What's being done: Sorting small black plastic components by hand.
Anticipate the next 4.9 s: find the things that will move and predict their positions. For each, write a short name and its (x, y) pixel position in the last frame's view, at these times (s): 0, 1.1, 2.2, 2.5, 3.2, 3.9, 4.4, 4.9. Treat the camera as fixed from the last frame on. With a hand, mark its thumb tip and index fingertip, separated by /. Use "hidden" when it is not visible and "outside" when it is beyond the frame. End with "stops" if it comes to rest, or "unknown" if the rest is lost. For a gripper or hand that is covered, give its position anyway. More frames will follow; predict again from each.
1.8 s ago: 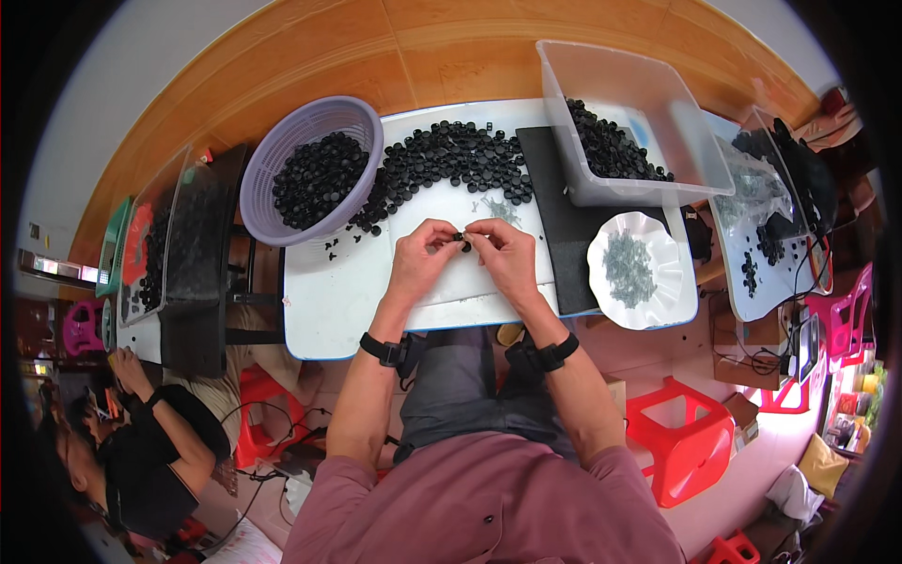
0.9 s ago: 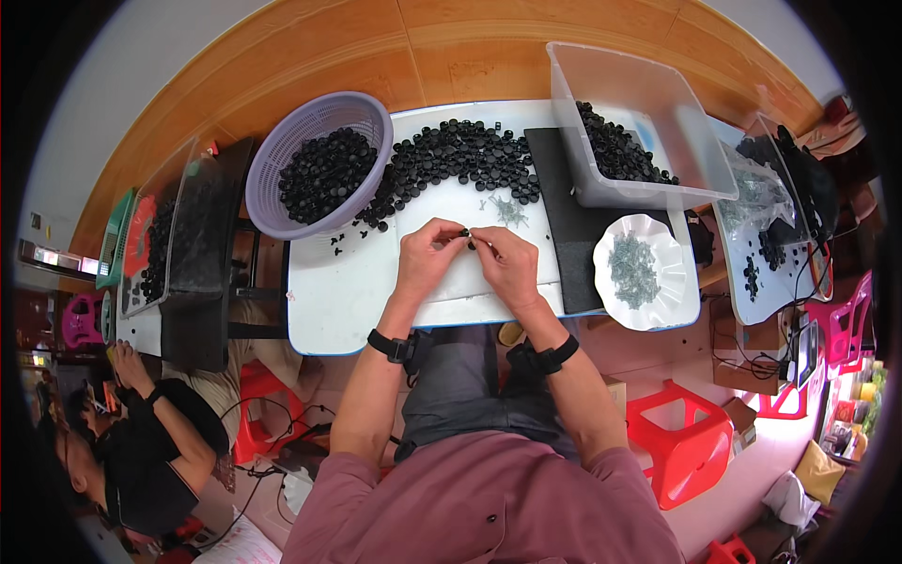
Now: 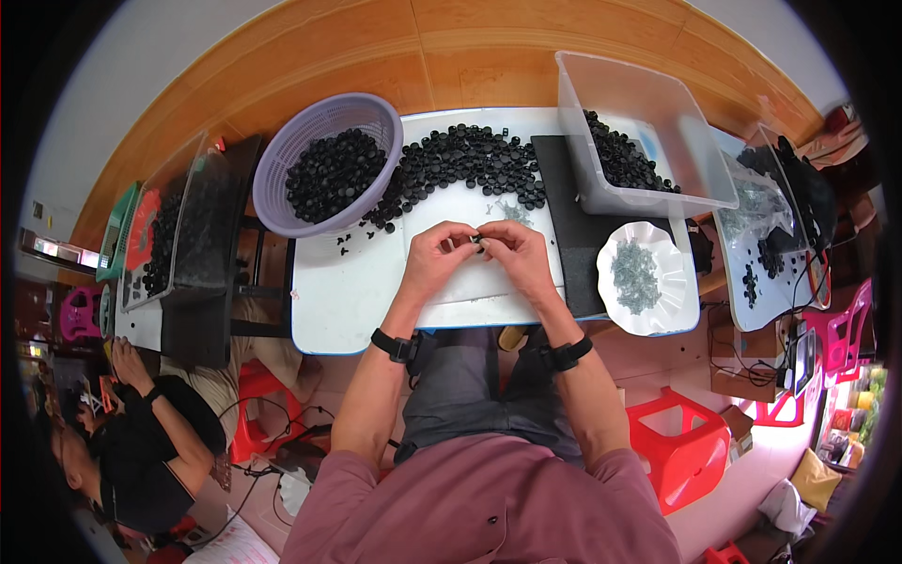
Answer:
small black plastic plunger: (476, 238) (498, 231) (482, 240) (484, 241) (486, 236) hidden hidden hidden
right hand: (485, 242)/(478, 232) (499, 237)/(498, 225) (487, 245)/(487, 236) stops

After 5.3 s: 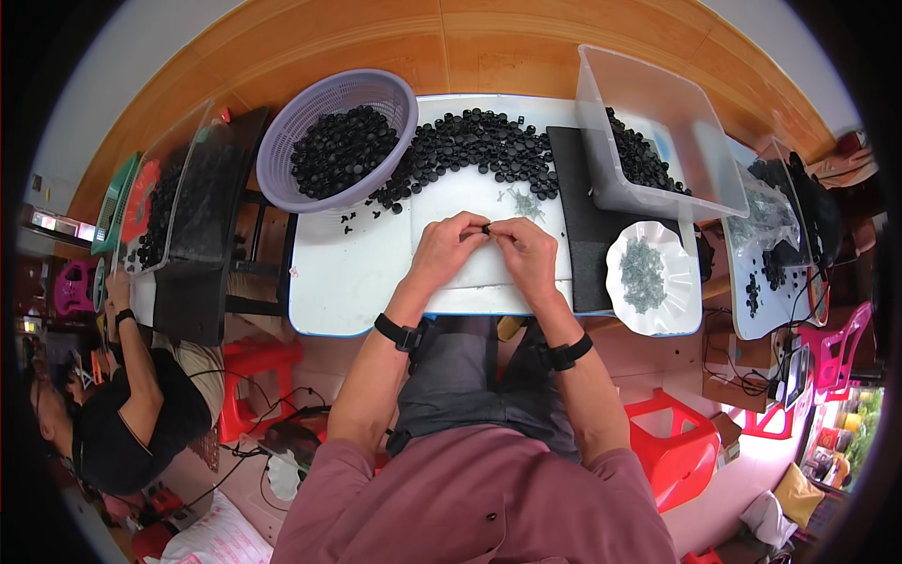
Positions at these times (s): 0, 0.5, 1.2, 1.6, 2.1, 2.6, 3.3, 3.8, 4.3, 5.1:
left hand: (484, 236)/(484, 222) (483, 234)/(486, 219) (484, 234)/(483, 222) (485, 231)/(484, 220) (487, 235)/(485, 222) (489, 238)/(485, 223) (491, 241)/(487, 223) (488, 236)/(483, 222) (351, 145)/(339, 114) (486, 214)/(480, 172)
right hand: (498, 232)/(494, 226) (494, 232)/(489, 218) (498, 230)/(499, 216) (501, 228)/(501, 217) (500, 231)/(496, 221) (501, 231)/(497, 222) (504, 228)/(501, 218) (504, 227)/(501, 219) (506, 227)/(502, 219) (510, 224)/(509, 213)

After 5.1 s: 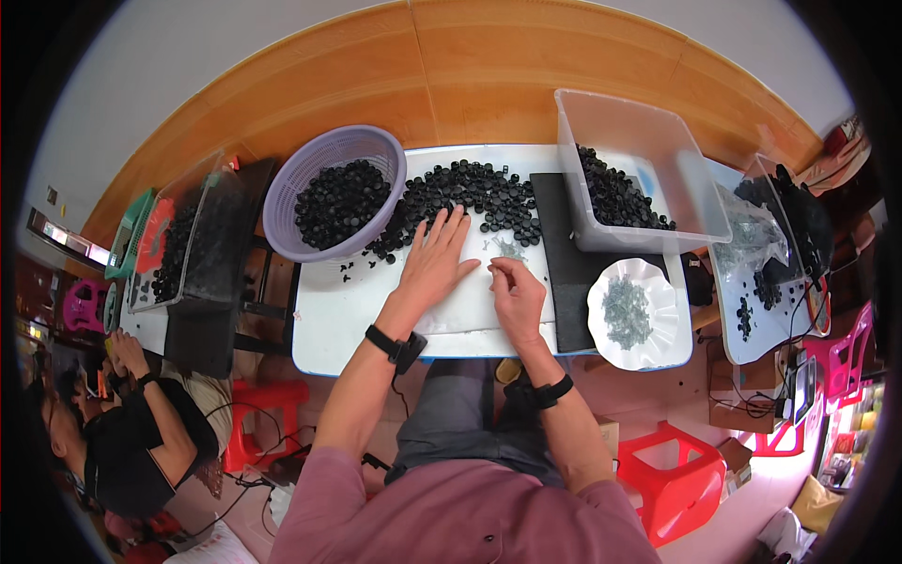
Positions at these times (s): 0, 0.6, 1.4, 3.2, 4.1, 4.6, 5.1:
left hand: (474, 261)/(466, 221) (451, 272)/(451, 247) (449, 273)/(447, 252) (453, 273)/(451, 255) (463, 269)/(455, 256) (595, 261)/(611, 206) (595, 240)/(596, 225)
right hand: (495, 270)/(494, 260) (460, 281)/(478, 247) (478, 327)/(485, 277) outside (739, 228)/(754, 244) (634, 172)/(637, 142) (650, 234)/(651, 205)

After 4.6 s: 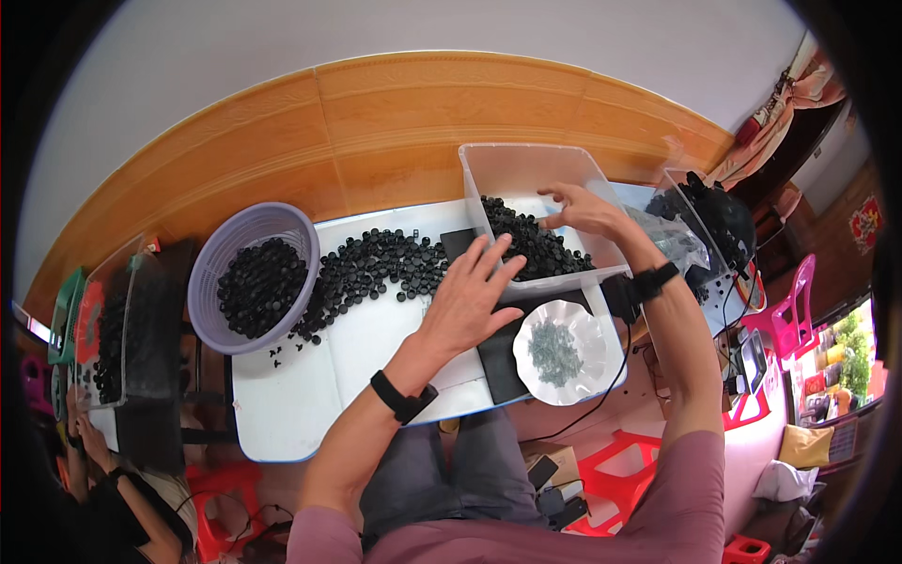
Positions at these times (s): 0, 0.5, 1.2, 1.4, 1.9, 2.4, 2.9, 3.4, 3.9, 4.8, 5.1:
handful of black plastic parts: hidden hidden hidden (543, 244) (529, 188) (389, 299) (371, 338) stops
small black plastic plunger: hidden hidden hidden hidden hidden hidden hidden hidden (412, 339) (405, 358) (406, 359)
left hand: (514, 313)/(521, 260) (511, 293)/(510, 279) (517, 290)/(520, 270) (492, 309)/(497, 268) (413, 354)/(370, 312) (413, 353)/(359, 305) (404, 343)/(355, 305) (364, 368)/(344, 349) (378, 359)/(370, 341) (404, 363)/(400, 354) (406, 362)/(402, 354)
right hand: (541, 216)/(542, 184) (565, 268)/(563, 239) (526, 274)/(522, 270) (546, 260)/(543, 249) (517, 179)/(516, 168) (376, 299)/(385, 288) (393, 281)/(371, 277) (430, 359)/(432, 346) (416, 344)/(420, 338) (414, 357)/(415, 355) (416, 357)/(417, 355)

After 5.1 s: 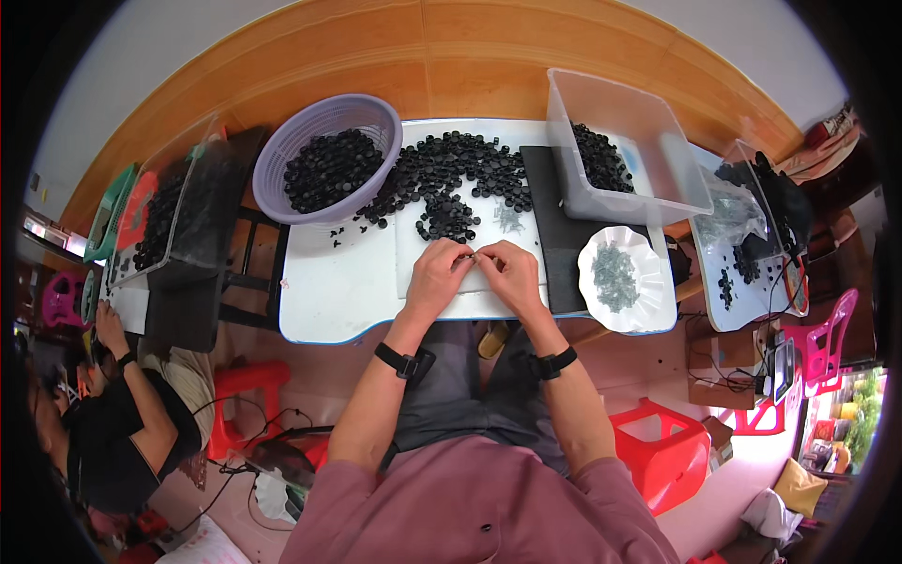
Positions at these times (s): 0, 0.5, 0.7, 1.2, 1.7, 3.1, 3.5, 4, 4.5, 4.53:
right hand: (481, 256)/(482, 255) (527, 234)/(530, 227) (522, 232)/(524, 225) (516, 232)/(514, 222) (524, 236)/(523, 232) (499, 250)/(502, 248) (487, 262)/(489, 260) (481, 258)/(483, 257) stops

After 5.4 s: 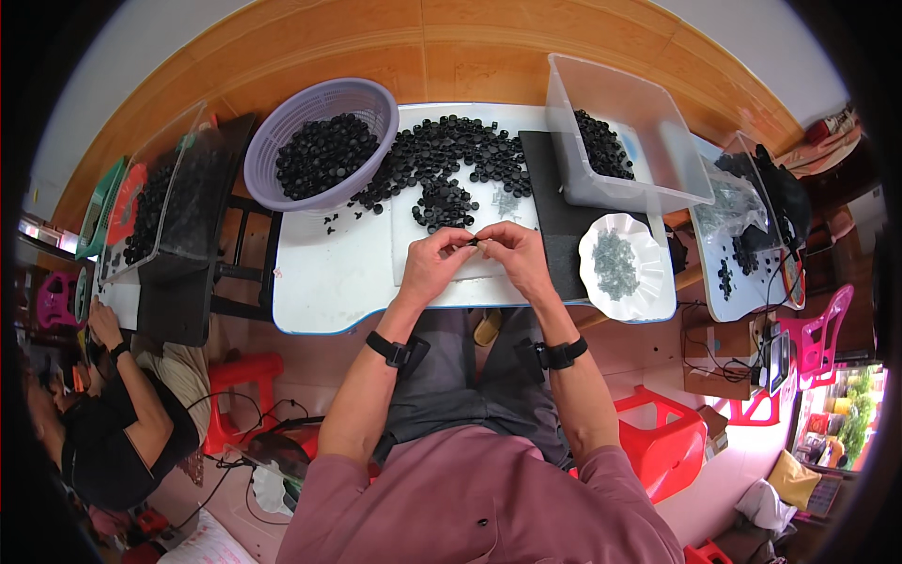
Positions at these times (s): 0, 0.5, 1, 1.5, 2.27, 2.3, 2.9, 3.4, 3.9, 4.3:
round black plastic cap: hidden hidden hidden hidden (435, 241) (435, 241) (460, 242) (465, 242) stops
left hand: (472, 250)/(470, 237) (471, 247)/(469, 237) (468, 247)/(468, 241) (422, 231)/(417, 219) (437, 252)/(427, 236) (437, 253)/(428, 236) (465, 250)/(459, 233) (468, 250)/(464, 234) stops

